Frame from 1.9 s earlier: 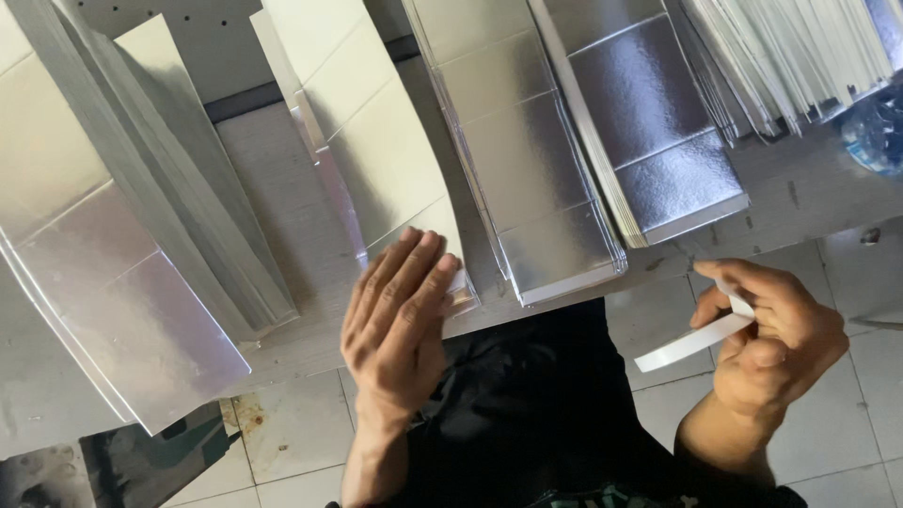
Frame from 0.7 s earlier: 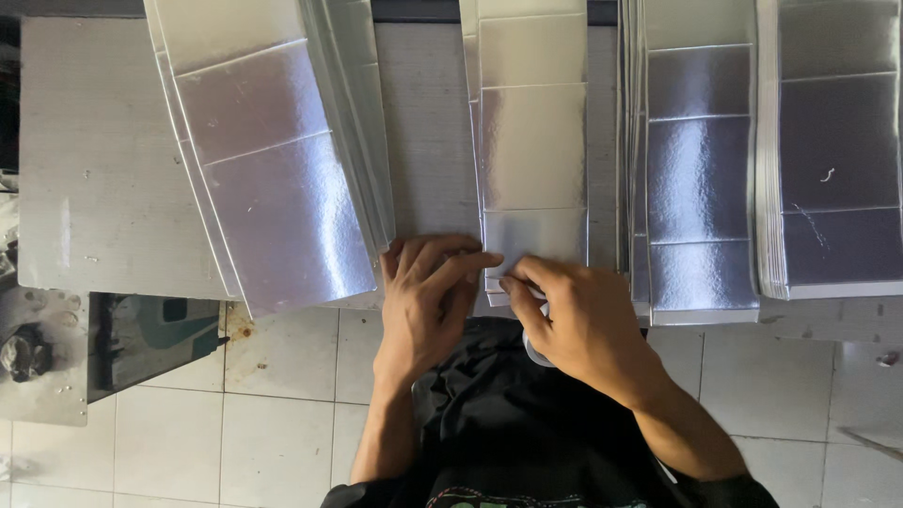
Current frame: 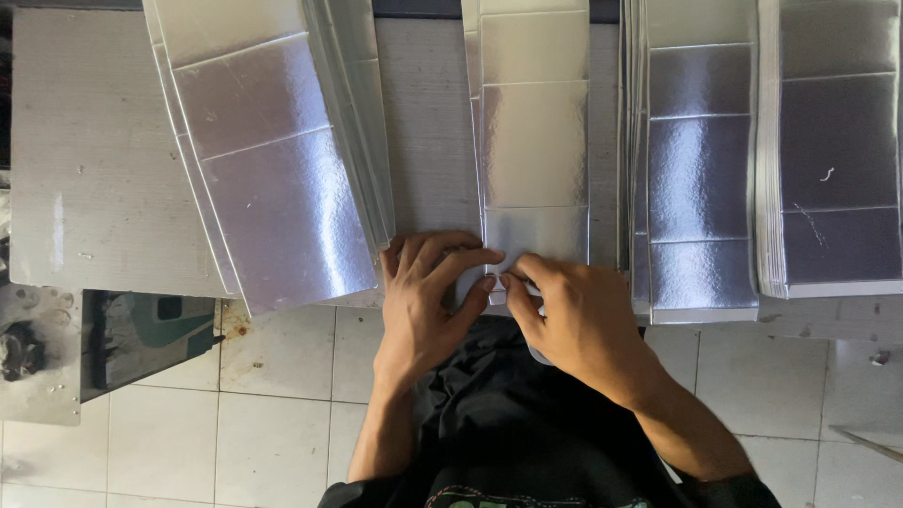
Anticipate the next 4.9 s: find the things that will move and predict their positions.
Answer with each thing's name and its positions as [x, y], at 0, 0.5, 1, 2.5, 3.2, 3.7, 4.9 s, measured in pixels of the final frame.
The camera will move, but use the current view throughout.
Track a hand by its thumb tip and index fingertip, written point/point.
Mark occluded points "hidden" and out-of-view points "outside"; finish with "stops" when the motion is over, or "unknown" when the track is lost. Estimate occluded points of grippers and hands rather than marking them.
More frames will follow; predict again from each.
white tape roll: [550, 339] [591, 326] [633, 314] [635, 332] [770, 389] [811, 416] [540, 334]
creased silver foil card: [535, 141] [535, 141] [535, 141] [535, 141] [534, 130] [684, 136] [687, 152]
left hand: [491, 280]/[498, 258] [491, 279]/[502, 259] [493, 278]/[506, 261] [593, 268]/[610, 199] [587, 293]/[601, 240] [747, 324]/[772, 310] [473, 274]/[493, 260]
right hand: [503, 275]/[521, 293] [549, 292]/[570, 260] [585, 280]/[616, 287] [610, 270]/[618, 292] [745, 374]/[747, 311] [833, 435]/[803, 348] [500, 274]/[513, 289]

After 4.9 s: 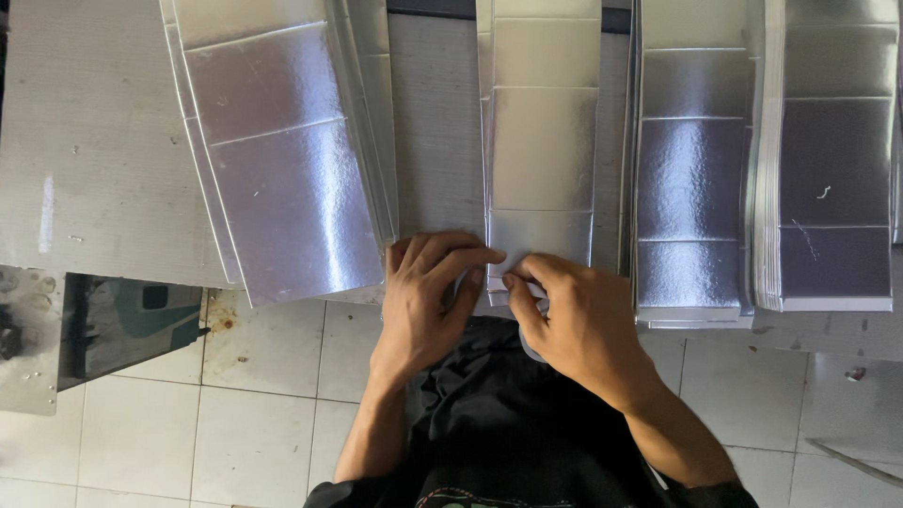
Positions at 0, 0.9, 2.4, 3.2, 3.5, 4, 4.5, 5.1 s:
white tape roll: [543, 336] hidden [622, 333] [630, 336] [755, 440] [838, 424] [774, 407] [555, 349]
creased silver foil card: [543, 144] [543, 144] [543, 144] [543, 144] [543, 144] [565, 111] [712, 152] [707, 162]
left hand: [480, 273]/[500, 260] [493, 282]/[505, 261] [503, 273]/[517, 261] [592, 276]/[610, 207] [591, 274]/[606, 215] [586, 282]/[627, 251] [726, 363]/[768, 339] [468, 270]/[506, 252]
right hand: [506, 274]/[518, 290] [510, 291]/[535, 276] [583, 284]/[612, 296] [610, 277]/[617, 299] outside/[721, 422] [844, 465]/[867, 366] outside/[739, 383] [507, 286]/[521, 297]

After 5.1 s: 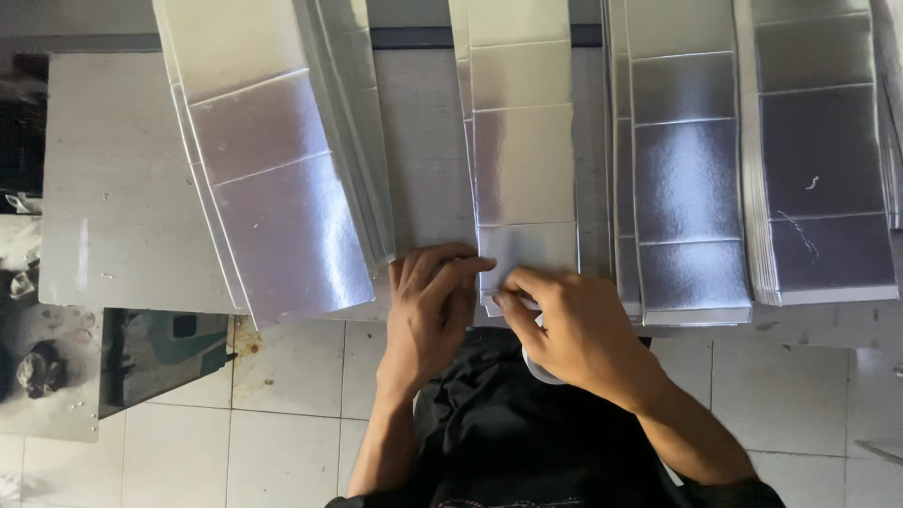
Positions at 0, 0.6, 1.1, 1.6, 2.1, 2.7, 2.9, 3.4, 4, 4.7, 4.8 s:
white tape roll: [547, 356] [542, 352] [544, 356] [545, 355] [578, 345] [620, 334] [619, 334] [618, 335] [617, 337] [759, 400] [767, 402]
left hand: [460, 283]/[494, 264] [468, 287]/[491, 267] [470, 288]/[491, 267] [478, 292]/[492, 267] [486, 291]/[499, 270] [487, 291]/[502, 268] [488, 291]/[503, 268] [519, 283]/[509, 266] [579, 282]/[593, 226] [575, 303]/[590, 247] [579, 308]/[588, 260]
right hand: [497, 296]/[513, 307] [493, 290]/[508, 300] [493, 292]/[506, 300] [492, 293]/[513, 303] [520, 307]/[530, 275] [577, 291]/[603, 299] [574, 291]/[604, 299] [571, 290]/[602, 298] [597, 292]/[597, 295] [777, 468]/[819, 339] [798, 457]/[810, 302]

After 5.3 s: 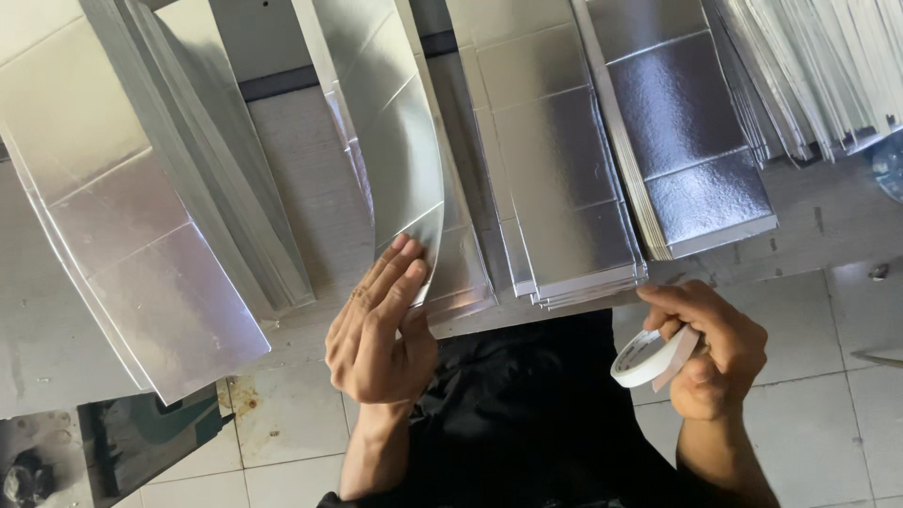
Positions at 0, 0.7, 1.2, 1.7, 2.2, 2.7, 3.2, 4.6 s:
white tape roll: [653, 356] [640, 367] [596, 372] [468, 355] [424, 347] [430, 345] hidden hidden
creased silver foil card: [391, 138] [535, 142] [555, 145] stops
left hand: [402, 287]/[420, 272] [566, 266]/[555, 217] [609, 289]/[576, 209] [364, 328]/[384, 301] [374, 317]/[382, 302] [375, 321]/[384, 303] [391, 322]/[389, 301] [416, 308]/[402, 299]
right hand: [700, 365]/[649, 295] [702, 367]/[644, 322] [649, 371]/[595, 333] [449, 345]/[462, 353] [394, 321]/[407, 328] [398, 316]/[412, 326] [398, 322]/[416, 316] [474, 294]/[483, 286]

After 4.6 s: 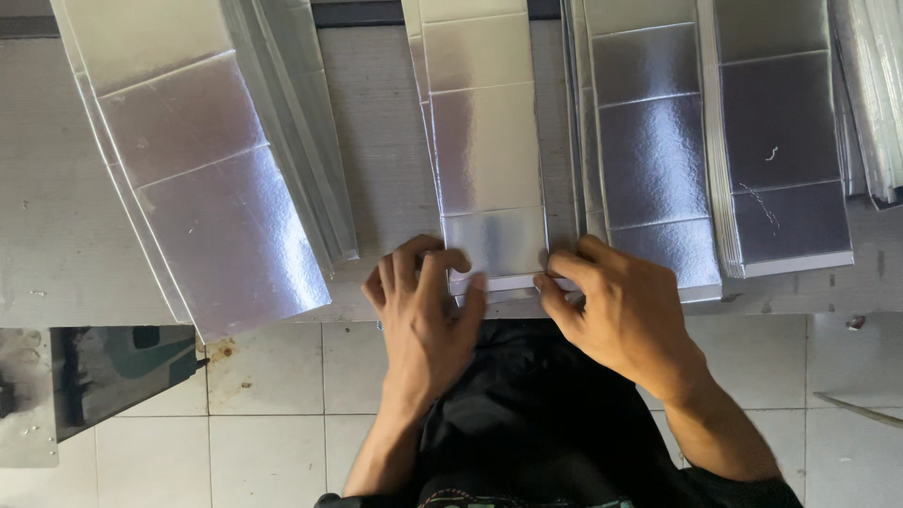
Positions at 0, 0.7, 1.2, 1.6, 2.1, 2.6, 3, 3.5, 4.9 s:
white tape roll: hidden hidden [583, 325] [606, 389] [711, 384] [767, 409] [661, 357] [505, 330] hidden
creased silver foil card: [485, 143] [485, 143] [485, 143] [485, 143] [489, 128] [646, 127] [650, 140] stops
left hand: [482, 280]/[466, 269] [449, 272]/[465, 253] [545, 268]/[552, 207] [547, 265]/[550, 208] [550, 297]/[557, 259] [695, 304]/[746, 288] [575, 286]/[603, 272] [436, 280]/[460, 266] [451, 291]/[464, 265]
right hand: [540, 277]/[548, 270] [560, 278]/[560, 284] [559, 282]/[553, 276] [554, 383]/[605, 392] [698, 417]/[710, 311] [873, 478]/[757, 358] [661, 350]/[656, 362] [470, 289]/[483, 301] [466, 309]/[478, 257]

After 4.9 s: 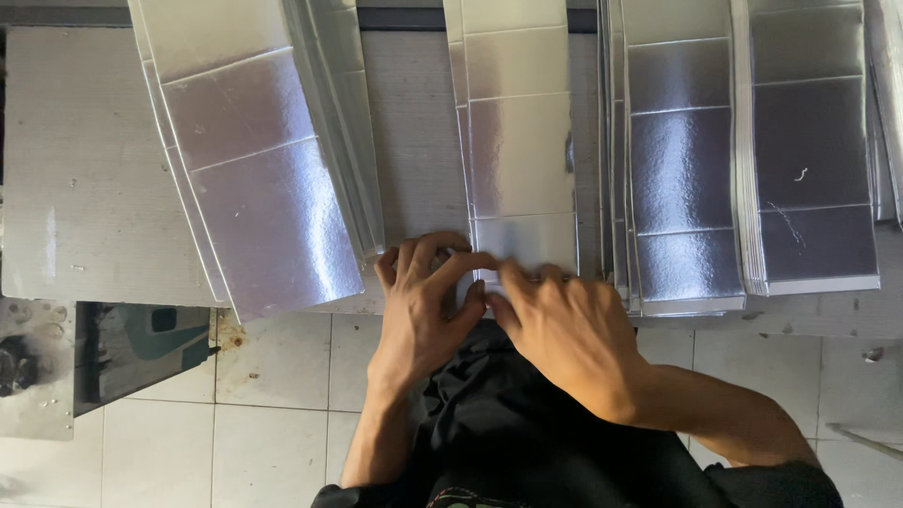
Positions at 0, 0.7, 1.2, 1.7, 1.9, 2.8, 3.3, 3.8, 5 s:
white tape roll: hidden [619, 319] hidden hidden hidden [707, 376] [709, 390] [734, 427] [578, 425]
creased silver foil card: [522, 150] [522, 150] [522, 150] [522, 150] [522, 150] [522, 150] [575, 104] [690, 138] [683, 148]
creased silver foil card: hidden hidden hidden hidden hidden hidden hidden [531, 134] [489, 139]
left hand: [479, 289]/[493, 264] [481, 287]/[500, 266] [482, 287]/[501, 265] [491, 275]/[499, 262] [484, 269]/[494, 245] [603, 287]/[588, 218] [615, 287]/[624, 250] [726, 340]/[763, 313] [474, 301]/[444, 250]
right hand: [491, 308]/[504, 259] [579, 288]/[608, 294] [570, 283]/[608, 293] [572, 283]/[612, 295] [579, 282]/[608, 288] [713, 412]/[706, 369] [700, 429]/[693, 362] outside/[743, 419] [535, 354]/[549, 257]

